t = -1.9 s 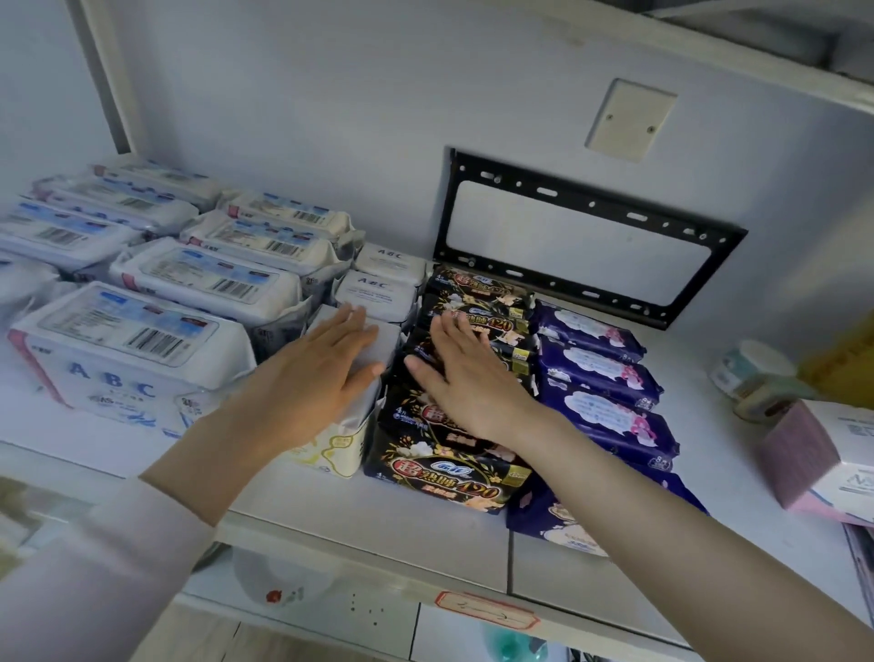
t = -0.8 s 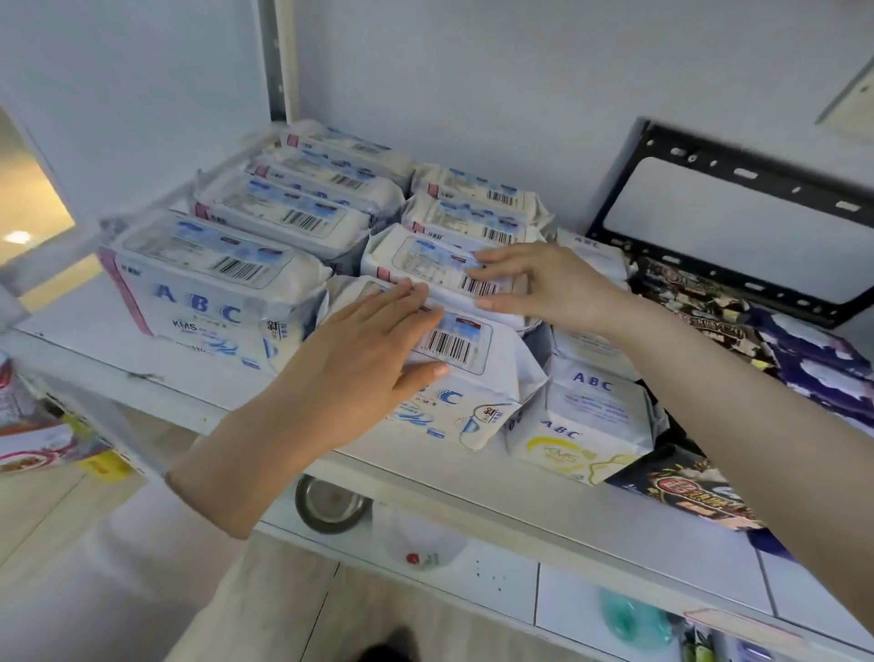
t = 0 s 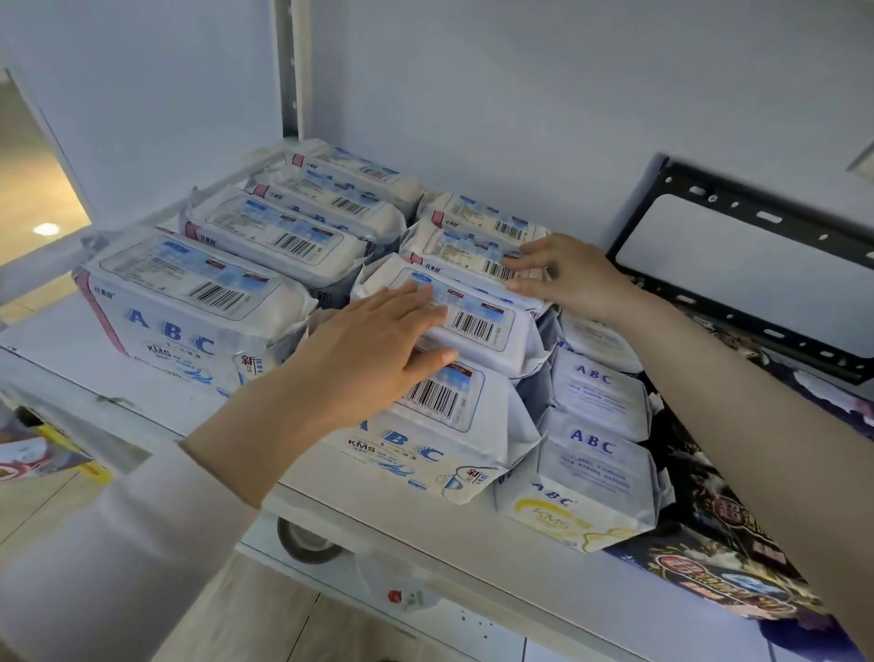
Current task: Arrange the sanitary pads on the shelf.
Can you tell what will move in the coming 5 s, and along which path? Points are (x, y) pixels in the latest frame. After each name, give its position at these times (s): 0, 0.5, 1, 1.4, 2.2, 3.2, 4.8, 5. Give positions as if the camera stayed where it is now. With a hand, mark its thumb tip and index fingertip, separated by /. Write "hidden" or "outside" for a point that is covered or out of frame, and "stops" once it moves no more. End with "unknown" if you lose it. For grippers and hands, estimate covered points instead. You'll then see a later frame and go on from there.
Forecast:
large white ABC pad pack: (194, 314) (194, 314) (194, 314) (194, 314) (194, 314) (242, 323) (215, 320) (216, 320)
left hand: (456, 343)/(459, 288) (458, 345)/(459, 291) (482, 297)/(474, 260) (480, 302)/(472, 261) (477, 302)/(473, 258) (55, 202)/(134, 220) unknown
right hand: (505, 282)/(500, 260) (507, 269)/(503, 253) (487, 239)/(484, 213) (497, 239)/(492, 209) (508, 235)/(493, 216) (239, 263)/(276, 233) (208, 242)/(294, 212) (208, 241)/(299, 215)

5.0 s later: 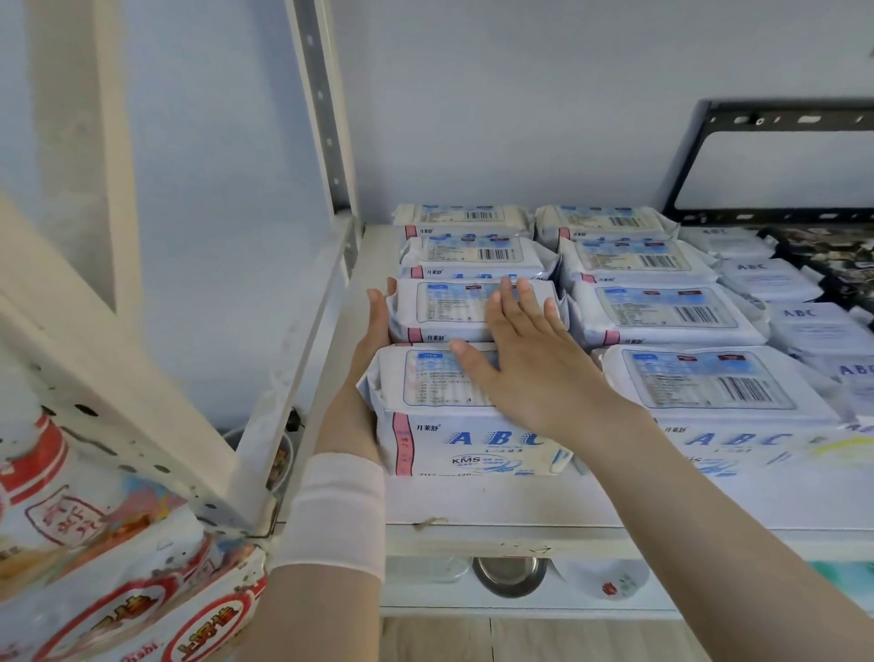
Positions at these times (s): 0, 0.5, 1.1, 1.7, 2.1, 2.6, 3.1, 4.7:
right hand: (455, 340)/(492, 282) (456, 337)/(493, 281) (451, 336)/(482, 277) (456, 336)/(479, 268) (457, 338)/(478, 268) (457, 340)/(476, 270) (447, 334)/(478, 275) (532, 297)/(545, 249)

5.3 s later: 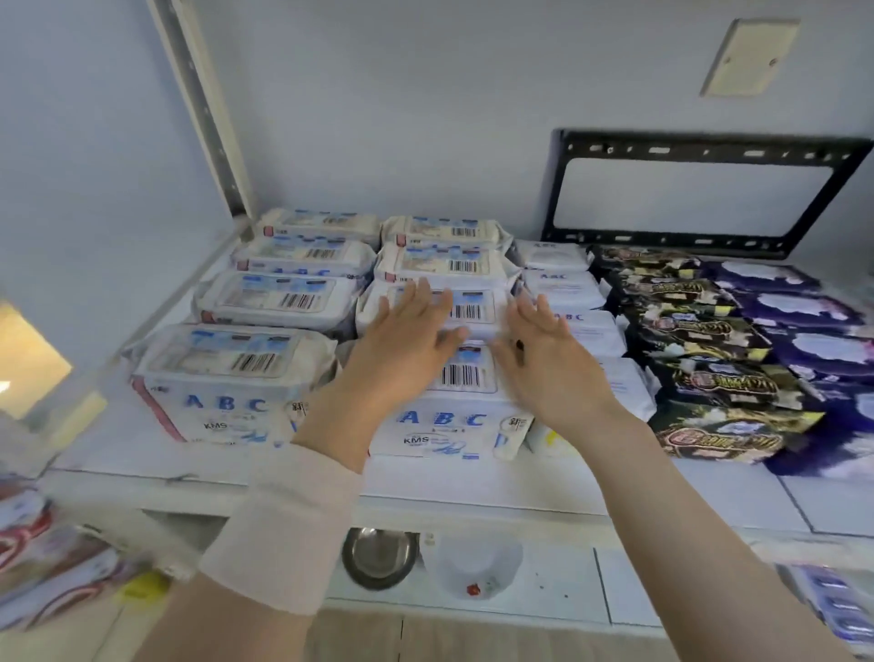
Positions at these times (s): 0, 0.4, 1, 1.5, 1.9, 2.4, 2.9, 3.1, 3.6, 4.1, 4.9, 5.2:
purple sanitary pad pack: hidden hidden hidden hidden hidden (852, 436) (852, 436) (852, 436) (852, 436) (836, 437) (817, 438) (817, 438)
left hand: (462, 323)/(448, 280) (461, 335)/(451, 291) (465, 285)/(455, 261) (456, 280)/(449, 255) (466, 281)/(451, 257) (603, 319)/(591, 279) (803, 361)/(768, 317) outside/(832, 311) (859, 308)/(806, 281) (833, 317)/(796, 285) (814, 281)/(773, 251) (792, 287)/(755, 263)
right hand: (493, 336)/(505, 296) (485, 335)/(501, 303) (491, 255)/(497, 236) (453, 222)/(452, 210) (463, 223)/(458, 213) (573, 232)/(568, 220) (841, 233)/(831, 221) outside outside/(824, 323) outside/(805, 318) outside/(818, 288) (849, 275)/(765, 282)

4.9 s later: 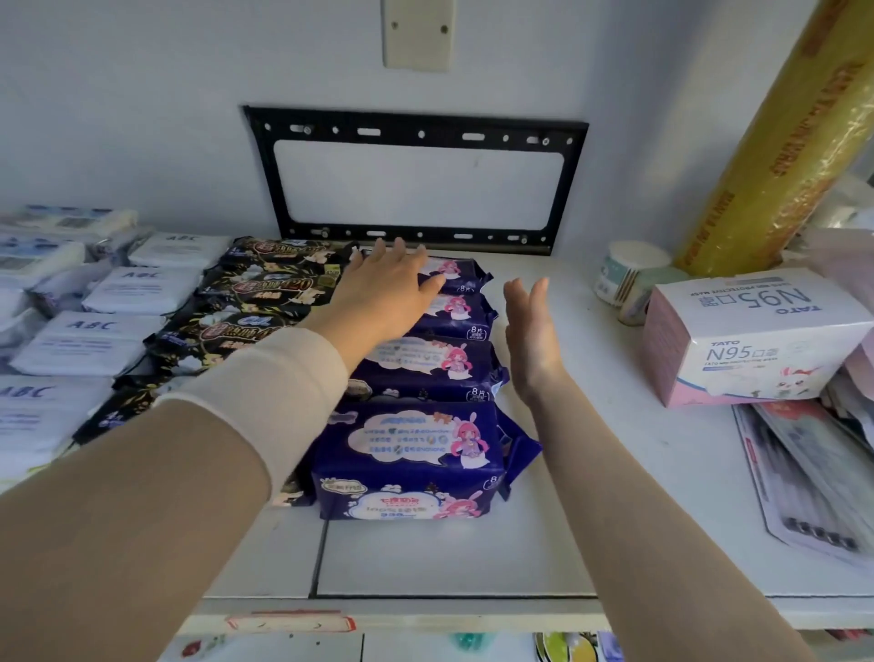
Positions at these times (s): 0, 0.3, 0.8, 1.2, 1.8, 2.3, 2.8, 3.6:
purple sanitary pad pack: (412, 460) (412, 460) (412, 460) (415, 461) (413, 457) (420, 457) (425, 460) (434, 446)
left hand: (440, 274)/(422, 241) (434, 282)/(420, 255) (432, 281)/(417, 246) (446, 340)/(438, 290) (445, 332)/(428, 277) (445, 388)/(431, 321) (458, 456)/(448, 368) (396, 465)/(437, 400)
right hand: (532, 280)/(506, 283) (498, 267)/(445, 278) (502, 272)/(456, 280) (489, 311)/(456, 316) (509, 306)/(508, 298) (481, 394)/(514, 343) (503, 460)/(522, 380) (478, 470)/(503, 413)

